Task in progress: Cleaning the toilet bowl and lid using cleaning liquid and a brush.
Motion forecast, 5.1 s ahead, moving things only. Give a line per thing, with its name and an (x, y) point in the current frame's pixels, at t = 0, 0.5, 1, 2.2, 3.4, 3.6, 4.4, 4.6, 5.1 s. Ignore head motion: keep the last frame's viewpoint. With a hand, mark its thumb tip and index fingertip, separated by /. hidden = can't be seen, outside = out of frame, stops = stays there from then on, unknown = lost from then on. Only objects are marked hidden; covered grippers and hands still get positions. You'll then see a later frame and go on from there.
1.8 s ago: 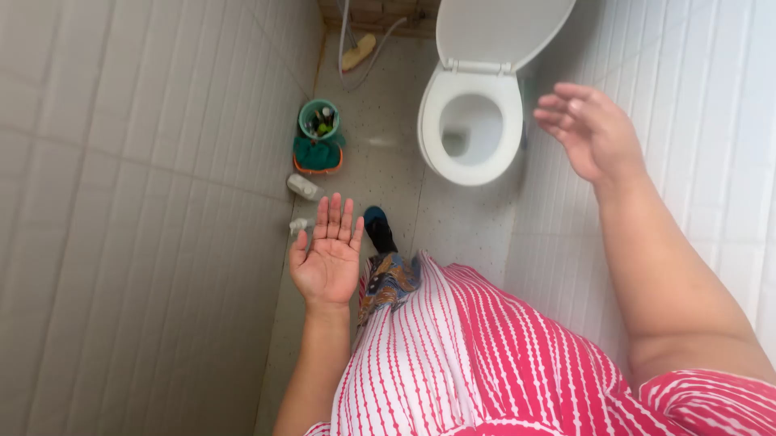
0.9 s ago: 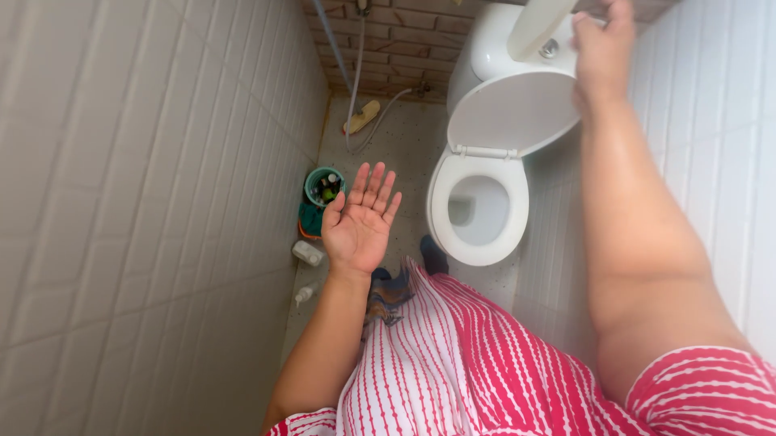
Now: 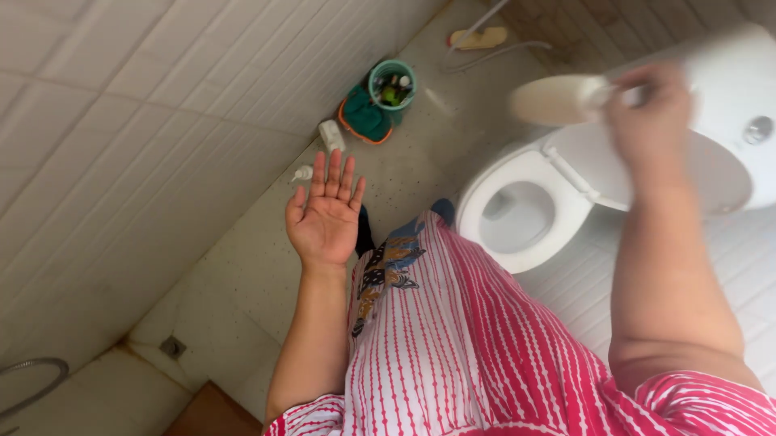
cream pump bottle: (564, 99) (351, 163) (333, 143) (322, 140) stops
white jug of cleaning liquid: (331, 136) (331, 136) (331, 136) (268, 70) (383, 186) (424, 211) (479, 254) (489, 267) (528, 355)
white screw cap: hidden (312, 146) (312, 146) hidden (371, 262) (374, 252) (380, 230) (385, 228) (405, 207)
white toilet seat: (521, 213) (521, 213) (521, 213) (521, 213) (521, 213) (521, 213) (485, 220) (492, 233) (582, 243)
left hand: (300, 184)/(321, 153) (239, 167)/(265, 146) (232, 165)/(256, 148) (223, 155)/(247, 142) (347, 241)/(355, 228) (362, 244)/(366, 231) (377, 240)/(376, 232) (381, 240)/(381, 232) (399, 239)/(395, 232)
right hand: (620, 102)/(623, 92) (363, 166)/(364, 164) (332, 151)/(334, 147) (304, 131)/(312, 120) (405, 256)/(409, 247) (438, 272)/(435, 269) (448, 269)/(450, 268) (453, 291)/(458, 289) (588, 253)/(603, 241)

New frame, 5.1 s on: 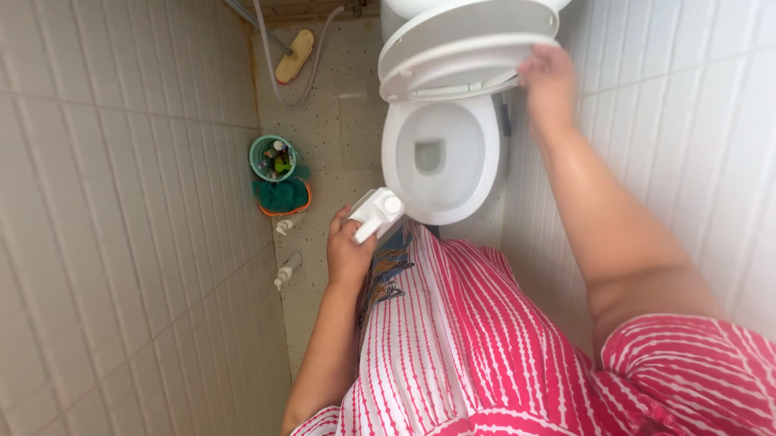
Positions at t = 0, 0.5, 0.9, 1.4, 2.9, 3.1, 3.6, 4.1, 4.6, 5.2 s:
white jug of cleaning liquid: (375, 214) (363, 218) (369, 233) (362, 257) (490, 266) (495, 264) (490, 273) (468, 268) (440, 244) (457, 232)
white screw cap: (392, 205) (364, 191) (391, 223) (390, 248) (518, 250) (531, 255) (530, 261) (563, 221) (494, 327) (479, 309)
white toilet seat: (467, 67) (455, 95) stops
left hand: (372, 233)/(364, 231) (362, 236)/(357, 233) (369, 258)/(357, 247) (360, 279)/(338, 262) (497, 290)/(470, 282) (502, 285)/(478, 283) (498, 294)/(469, 291) (469, 278)/(451, 283) (445, 259)/(448, 239) (461, 259)/(457, 244)
right hand: (531, 73)/(533, 49) (468, 159)/(459, 140) (389, 241)/(379, 204) (403, 273)/(386, 255) (526, 265)/(514, 245) (541, 265)/(526, 258) (528, 277)/(511, 258) (567, 233)/(552, 218) (501, 335)/(495, 315) (520, 327)/(507, 325)

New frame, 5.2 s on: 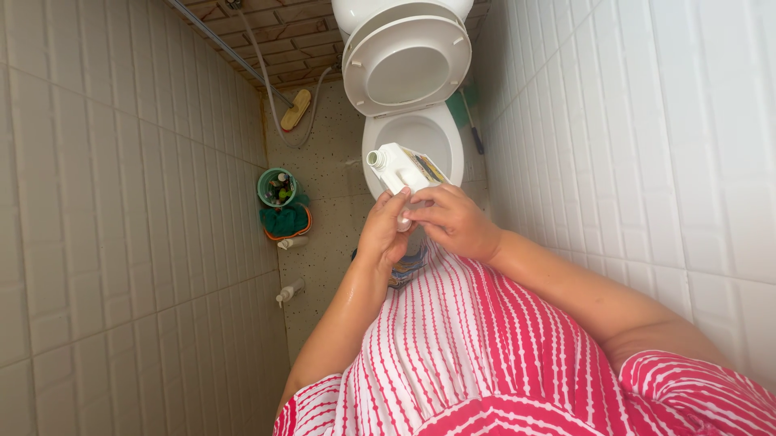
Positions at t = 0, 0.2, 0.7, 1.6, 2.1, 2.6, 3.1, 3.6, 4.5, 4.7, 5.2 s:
white jug of cleaning liquid: (406, 173) (405, 180) (426, 174) (521, 182) (492, 152) (531, 108) (562, 123) (556, 38) (553, 23) (553, 19) (578, 63)
white screw cap: (404, 220) (403, 221) (428, 224) (372, 222) (372, 222) (371, 221) (379, 219) (385, 219) (402, 210) (406, 205) (408, 181)
left hand: (403, 189)/(406, 186) (404, 188)/(410, 183) (432, 186)/(440, 178) (367, 191)/(378, 182) (368, 190)/(379, 182) (367, 189)/(377, 181) (376, 186)/(387, 179) (384, 187)/(394, 178) (403, 175)/(413, 169) (408, 170)/(418, 164) (406, 146)/(416, 139)
right hand: (423, 225)/(411, 214) (439, 214)/(435, 181) (440, 202)/(462, 162) (533, 200)/(540, 162) (512, 175)/(511, 133) (526, 136)/(567, 92) (556, 151)/(604, 107) (558, 77)/(597, 14) (561, 59)/outside (556, 60)/outside (570, 89)/(627, 38)

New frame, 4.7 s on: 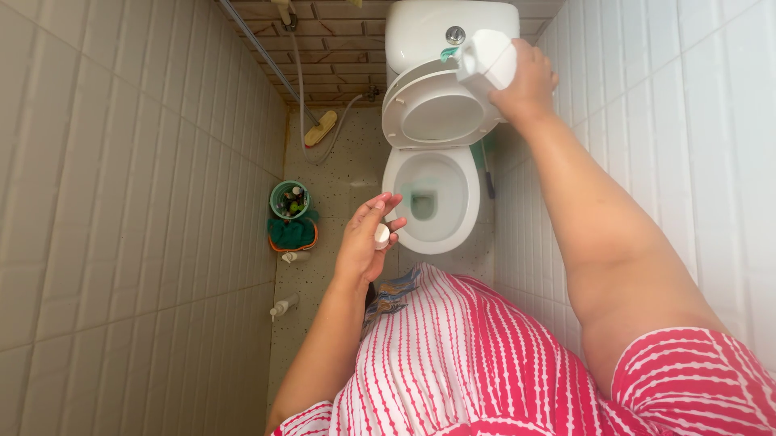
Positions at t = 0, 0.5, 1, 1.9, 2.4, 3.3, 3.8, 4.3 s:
white jug of cleaning liquid: (487, 62) (514, 96) (522, 96) (514, 91) (475, 144) (394, 190) (403, 215) (399, 222)
white screw cap: (381, 235) (380, 212) (387, 211) (387, 209) (416, 214) (403, 232) (415, 201) (416, 206)
left hand: (379, 202)/(388, 196) (375, 180)/(383, 173) (387, 179)/(392, 171) (386, 179)/(391, 171) (420, 181)/(435, 175) (376, 191)/(416, 195) (409, 236)/(406, 228) (406, 249)/(396, 232)
right hand: (495, 94)/(515, 42) (511, 117)/(549, 74) (513, 117)/(553, 80) (510, 114)/(545, 75) (470, 177)/(514, 140) (429, 238)/(418, 212) (418, 216)/(413, 197) (413, 216)/(414, 203)

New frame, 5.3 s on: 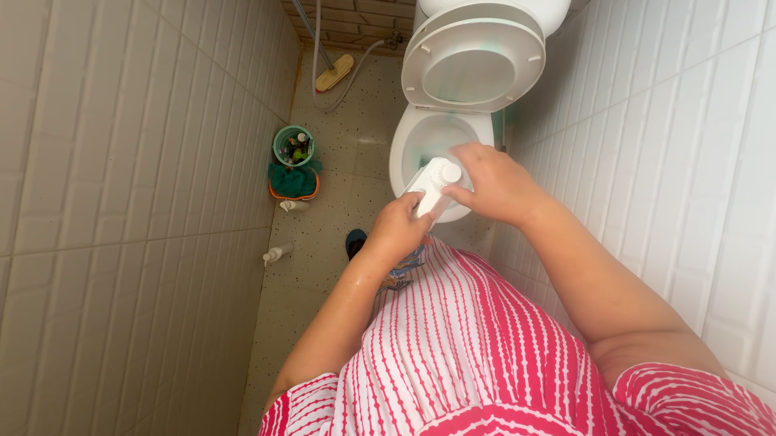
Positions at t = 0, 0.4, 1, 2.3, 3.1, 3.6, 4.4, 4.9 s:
white jug of cleaning liquid: (433, 188) (434, 188) (420, 189) (317, 181) (279, 185) (273, 164) (399, 73) (399, 73)
white screw cap: (450, 173) (450, 174) (441, 178) (366, 176) (309, 224) (306, 188) (290, 167) (290, 167)
left hand: (433, 215)/(424, 197) (434, 217)/(425, 198) (426, 216)/(418, 197) (330, 217)/(331, 193) (239, 189)/(240, 184) (235, 199)/(233, 193) (233, 185)/(230, 178) (277, 163)/(277, 149)
right hand: (450, 190)/(455, 162) (452, 187)/(451, 162) (452, 185)/(437, 173) (321, 197)/(339, 192) (285, 197)/(292, 190) (271, 173)/(280, 173) (285, 173)/(286, 172) (390, 198)/(392, 191)

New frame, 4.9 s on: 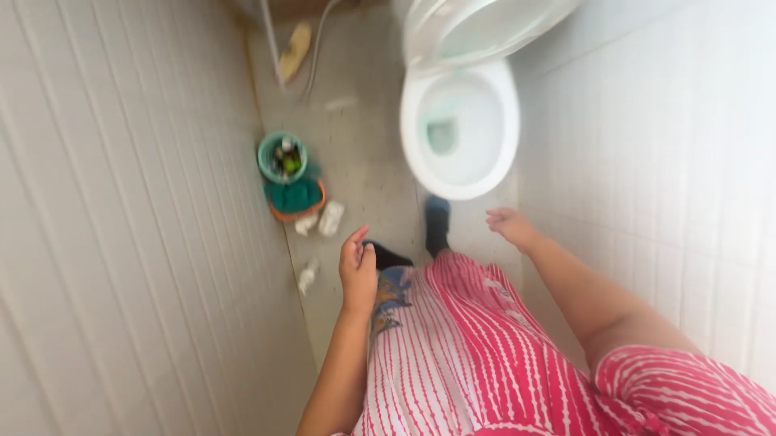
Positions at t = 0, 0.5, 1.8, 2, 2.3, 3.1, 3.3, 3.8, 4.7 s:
left hand: (370, 247)/(364, 229) (486, 241)/(488, 217) outside outside outside outside outside outside outside
right hand: (491, 226)/(488, 214) (596, 261)/(595, 247) (672, 140)/(663, 136) (682, 118)/(672, 113) (691, 85)/(681, 81) outside outside outside (743, 41)/(728, 40)

